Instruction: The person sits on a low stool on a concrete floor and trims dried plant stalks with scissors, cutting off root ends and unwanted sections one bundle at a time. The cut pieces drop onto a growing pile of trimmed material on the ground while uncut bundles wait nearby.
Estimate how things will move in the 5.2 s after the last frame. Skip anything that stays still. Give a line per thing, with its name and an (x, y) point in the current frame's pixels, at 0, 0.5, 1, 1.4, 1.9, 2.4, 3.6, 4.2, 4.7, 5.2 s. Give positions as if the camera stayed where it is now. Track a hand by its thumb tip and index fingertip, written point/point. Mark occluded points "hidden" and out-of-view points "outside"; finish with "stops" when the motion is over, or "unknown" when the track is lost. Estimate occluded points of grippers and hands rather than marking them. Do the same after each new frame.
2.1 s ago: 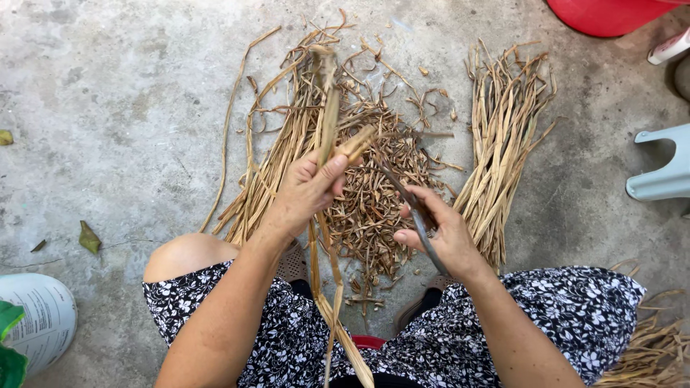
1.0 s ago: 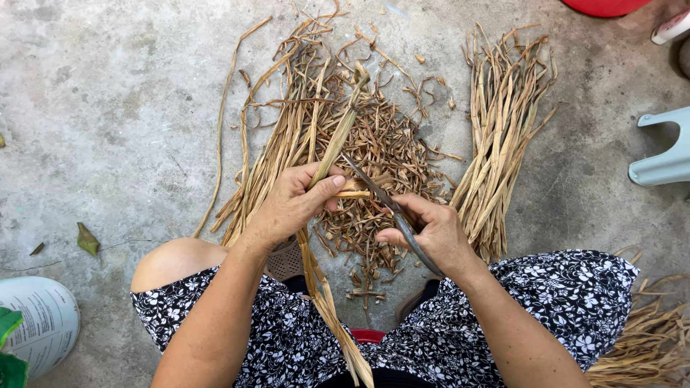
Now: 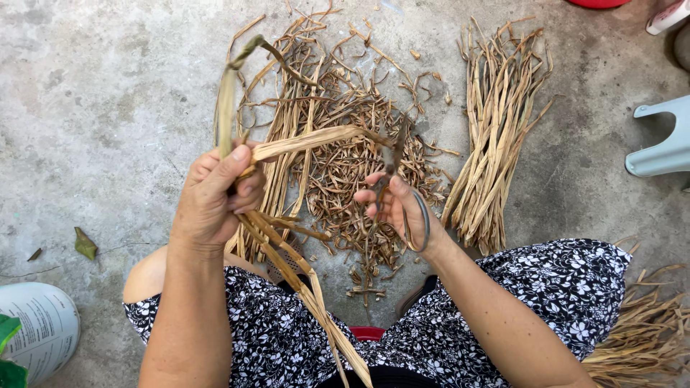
metal scissors: (392, 175) (372, 178) (384, 171) (346, 195) (389, 165) (340, 174) (601, 190) outside (682, 179) hidden
bundle of dried stalks: (237, 199) (180, 217) (194, 228) (240, 252) (238, 225) (318, 179) (355, 105) (493, 129) (488, 132) hidden
left hand: (241, 150)/(257, 151) (170, 178)/(189, 178) (197, 196)/(216, 197) (264, 244)/(278, 248) (251, 194)/(266, 195) (306, 139)/(317, 128) (363, 89)/(370, 99) (499, 170)/(481, 147) (483, 197)/(476, 174) (305, 157)/(300, 148)
right hand: (395, 177)/(369, 180) (369, 184)/(354, 182) (372, 181)/(366, 177) (358, 202)/(331, 203) (382, 168)/(373, 174) (317, 205)/(326, 180) (589, 186)/(586, 178) (689, 190)/(672, 183) (689, 199)/(670, 190) unknown

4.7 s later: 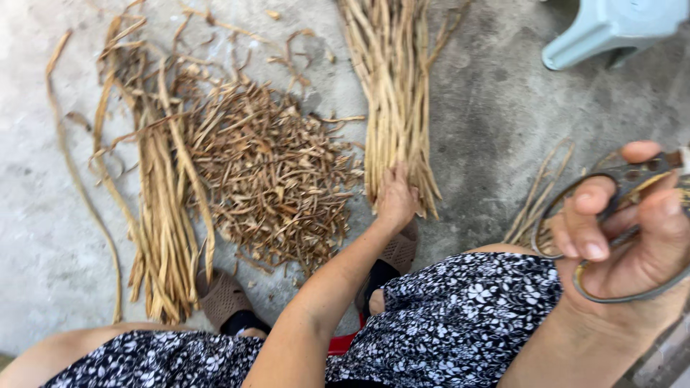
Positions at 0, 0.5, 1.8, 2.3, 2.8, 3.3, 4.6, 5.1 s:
metal scissors: (652, 178) hidden (346, 201) (313, 270) outside (194, 314) (131, 303) (136, 311)
bundle of dried stalks: hidden hidden (107, 250) outside outside outside (65, 345) (92, 334)
left hand: (413, 186)/(397, 160) (173, 224)/(161, 216) (89, 242)/(114, 249) outside outside/(199, 373) outside/(198, 340) (53, 326)/(69, 291) (85, 309)/(100, 280)

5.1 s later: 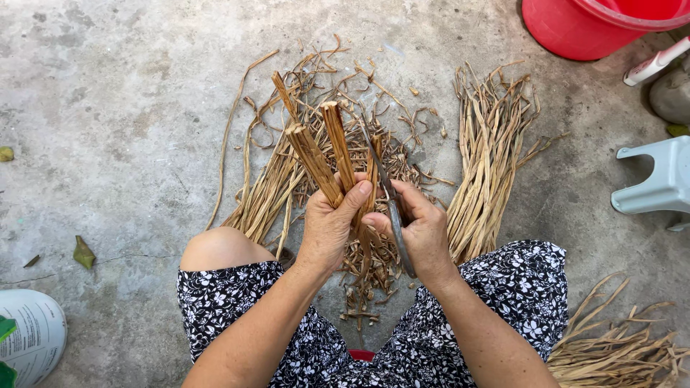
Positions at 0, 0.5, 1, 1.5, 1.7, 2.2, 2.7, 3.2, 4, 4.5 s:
metal scissors: (390, 196) (426, 183) (472, 183) (468, 177) (476, 170) (468, 177) (424, 190) (420, 187) (477, 166) (496, 162)
bundle of dried stalks: (349, 203) (366, 220) (388, 229) (407, 229) (400, 230) (382, 220) (379, 200) (382, 197) (397, 220) (400, 229)
left hand: (362, 187)/(366, 180) (382, 202)/(388, 187) (406, 230)/(413, 229) (422, 237)/(425, 228) (406, 217)/(423, 218) (398, 210)/(399, 204) (392, 183)/(395, 178) (395, 180)/(399, 176) (426, 240)/(418, 220) (426, 237)/(430, 221)
right hand: (363, 221)/(379, 184) (391, 210)/(403, 184) (429, 199)/(456, 173) (432, 194)/(456, 170) (437, 194)/(454, 169) (429, 198)/(446, 172) (397, 217)/(416, 173) (397, 210)/(406, 177) (434, 190)/(447, 165) (442, 187)/(464, 164)

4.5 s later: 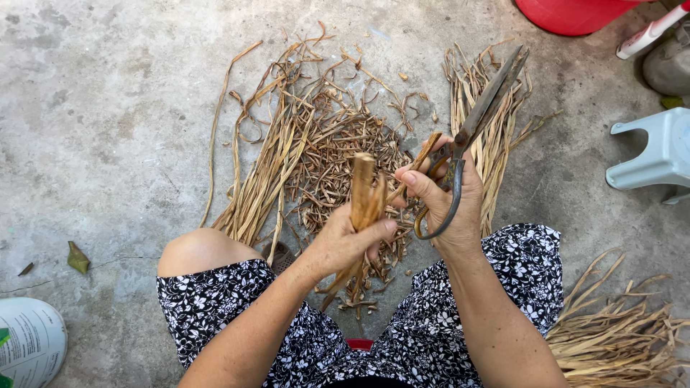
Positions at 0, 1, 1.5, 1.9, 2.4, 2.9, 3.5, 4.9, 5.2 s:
metal scissors: (459, 144) (367, 185) (412, 163) (419, 169) (432, 160) (422, 154) (383, 175) (375, 183) (496, 165)
bundle of dried stalks: (364, 221) (332, 204) (338, 210) (371, 213) (364, 217) (359, 212) (355, 198) (354, 184) (465, 182)
left hand: (391, 228)/(397, 211) (348, 181)/(356, 153) (363, 197)/(362, 170) (391, 217)/(380, 200) (362, 186)/(378, 194) (375, 198)/(380, 193) (353, 172)/(359, 165) (355, 190)/(347, 161) (371, 193)/(406, 210)
right hand: (405, 174)/(427, 148) (345, 208)/(355, 172) (377, 189)/(391, 161) (379, 193)/(402, 162) (397, 191)/(404, 158) (387, 183)/(402, 152) (354, 214)/(380, 158) (357, 209)/(367, 177) (420, 193)/(436, 165)

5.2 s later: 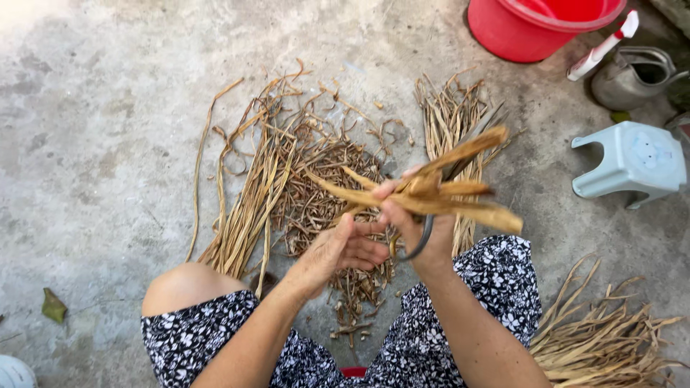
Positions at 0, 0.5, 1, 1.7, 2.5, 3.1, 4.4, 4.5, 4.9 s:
metal scissors: (444, 178) (346, 282) (368, 315) (410, 225) (413, 220) (430, 213) (366, 230) (365, 229) (372, 215)
bundle of dried stalks: (420, 194) (271, 207) (267, 225) (310, 245) (317, 249) (274, 238) (248, 235) (248, 235) (261, 243)
left hand: (341, 210)/(376, 224) (254, 166)/(261, 149) (253, 173)/(266, 158) (333, 240)/(348, 231) (339, 252)/(354, 253) (286, 234)/(306, 224) (252, 231)/(275, 214) (252, 232)/(274, 214) (266, 240)/(290, 227)
right hand: (383, 206)/(395, 181) (336, 309)/(328, 288) (372, 325)/(351, 306) (400, 246)/(394, 225) (402, 250)/(399, 225) (422, 234)/(406, 222) (365, 251)/(351, 235) (367, 248)/(349, 236) (388, 222)/(354, 229)

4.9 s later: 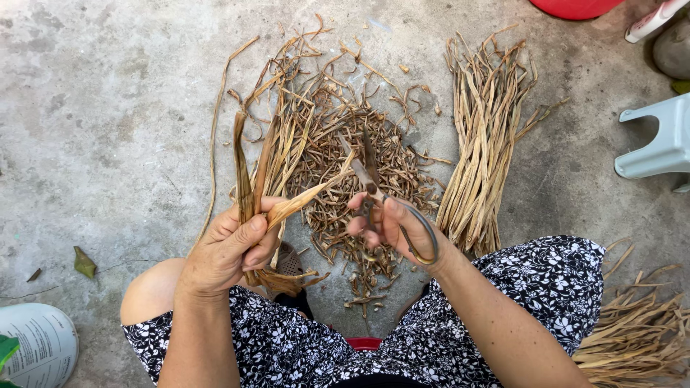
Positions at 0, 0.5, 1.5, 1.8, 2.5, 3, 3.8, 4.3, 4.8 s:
metal scissors: (376, 192) (371, 199) outside outside outside outside (635, 168) (495, 116) (520, 131)
bundle of dried stalks: (253, 221) (263, 192) (448, 212) (513, 121) (514, 160) hidden hidden hidden hidden
bundle of dried stalks: hidden hidden hidden hidden hidden hidden hidden (242, 183) (229, 148)
left hand: (258, 218)/(285, 204) (265, 184)/(291, 174) (449, 243)/(452, 244) (548, 82)/(539, 91) (516, 199)/(506, 174) (515, 228)/(502, 186) (281, 193)/(264, 179) (250, 204)/(233, 200) (223, 142)/(231, 148)
right hand: (393, 201)/(357, 206) (347, 240)/(353, 206) (676, 192)/(681, 176) outside outside outside (642, 186)/(624, 166) (484, 134)/(483, 122) (500, 145)/(496, 122)

